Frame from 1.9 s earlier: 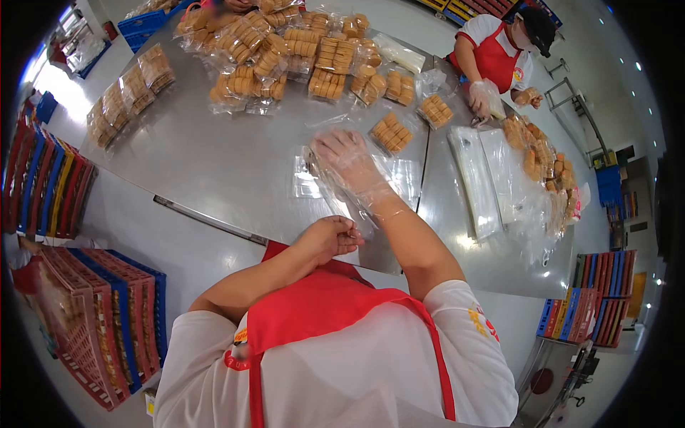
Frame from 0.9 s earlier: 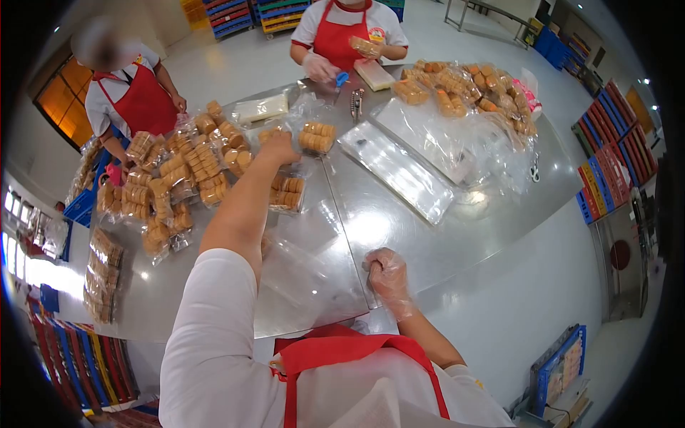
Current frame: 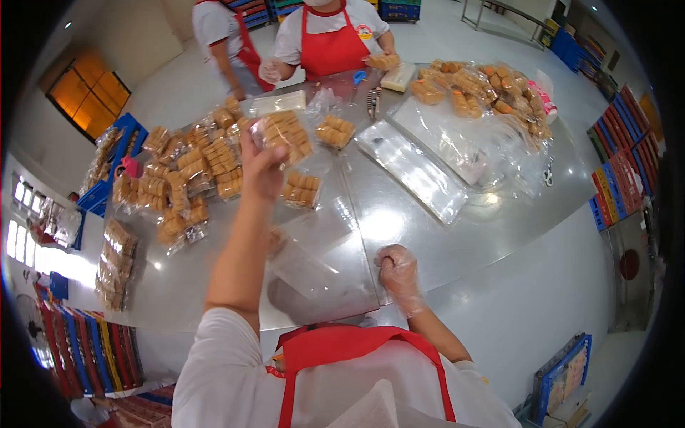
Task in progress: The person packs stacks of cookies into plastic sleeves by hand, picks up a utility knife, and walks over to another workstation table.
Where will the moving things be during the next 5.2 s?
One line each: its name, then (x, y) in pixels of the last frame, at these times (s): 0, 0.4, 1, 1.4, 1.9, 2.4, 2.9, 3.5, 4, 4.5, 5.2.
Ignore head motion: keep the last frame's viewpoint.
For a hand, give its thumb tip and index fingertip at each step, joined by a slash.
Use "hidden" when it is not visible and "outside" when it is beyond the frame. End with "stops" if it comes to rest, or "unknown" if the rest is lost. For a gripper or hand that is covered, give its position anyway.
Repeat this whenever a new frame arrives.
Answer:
wrapped cookie pack: (285, 136) (304, 257) (365, 301) (449, 278) (445, 266) (412, 308) (333, 308) (293, 326) (287, 341) (283, 338) (283, 346)
white-handled scissors: (548, 174) (548, 174) (548, 174) (553, 169) (569, 140) (389, 112) hidden hidden hidden (254, 102) (254, 102)
left hand: (277, 146)/(266, 116) (276, 276)/(281, 223) (356, 283)/(353, 268) (443, 261)/(439, 252) (434, 252)/(432, 248) (387, 305)/(388, 299) (304, 295)/(308, 290) (268, 301)/(271, 297) (261, 318)/(259, 316) (251, 324)/(255, 317) (259, 331)/(264, 325)
right hand: (390, 257)/(382, 254) (360, 242)/(334, 228) (504, 231)/(504, 222) (552, 169)/(557, 175) (562, 142)/(566, 133) (387, 125)/(390, 124) (363, 204)/(354, 194) (286, 294)/(284, 297) (279, 308)/(279, 315) (277, 310)/(280, 314) (275, 327)/(284, 328)

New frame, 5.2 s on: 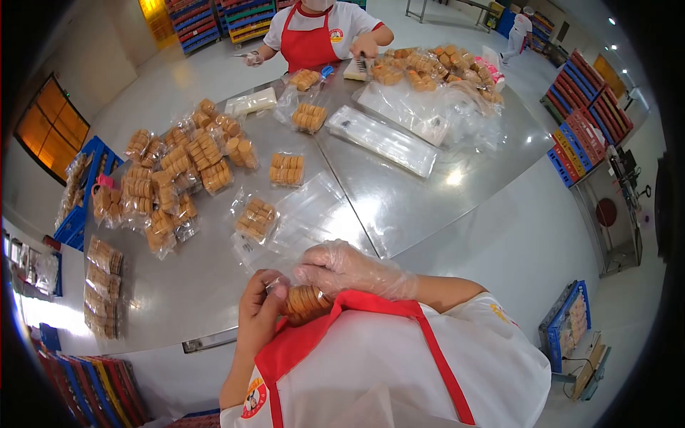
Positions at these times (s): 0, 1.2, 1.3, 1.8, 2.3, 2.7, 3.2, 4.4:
wrapped cookie pack: (306, 303) (319, 309) (317, 306) (326, 256) (382, 225) (385, 254) (346, 206) (289, 224)
clear plastic sleeve: (287, 233) (287, 233) (287, 233) (287, 233) (287, 233) (285, 235) (308, 199) (306, 230)
left hand: (281, 287)/(284, 282) (316, 323)/(297, 298) (314, 319)/(294, 293) (287, 263)/(307, 266) (336, 252)/(333, 229) (325, 252)/(323, 239) (301, 225)/(307, 198) (357, 255)/(346, 211)
right hand: (299, 274)/(305, 278) (315, 288)/(310, 295) (317, 280)/(306, 288) (335, 253)/(294, 214) (403, 224)/(380, 187) (399, 256)/(384, 231) (356, 221)/(355, 179) (300, 234)/(291, 215)

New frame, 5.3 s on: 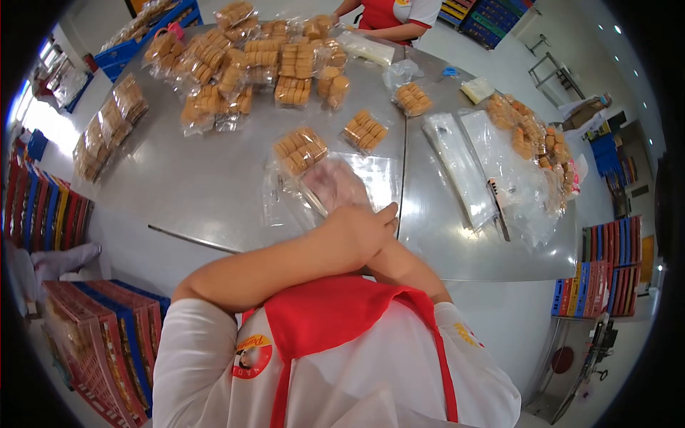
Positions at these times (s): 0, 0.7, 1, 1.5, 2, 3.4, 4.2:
orange and black utility knife: (498, 209) (496, 207) (490, 201) (493, 204) (492, 301) (569, 357) (569, 383)
left hand: (374, 252)/(396, 220) (280, 215)/(269, 190) (257, 212)/(240, 197) (253, 208)/(236, 197) (364, 163)/(339, 142) (574, 362)/(574, 362) (574, 383)/(574, 383)
right hand: (331, 164)/(330, 167) (509, 232)/(519, 226) (500, 232)/(504, 231) (508, 236)/(505, 239) (505, 333)/(505, 333) (504, 399)/(499, 398) (574, 384)/(572, 383)

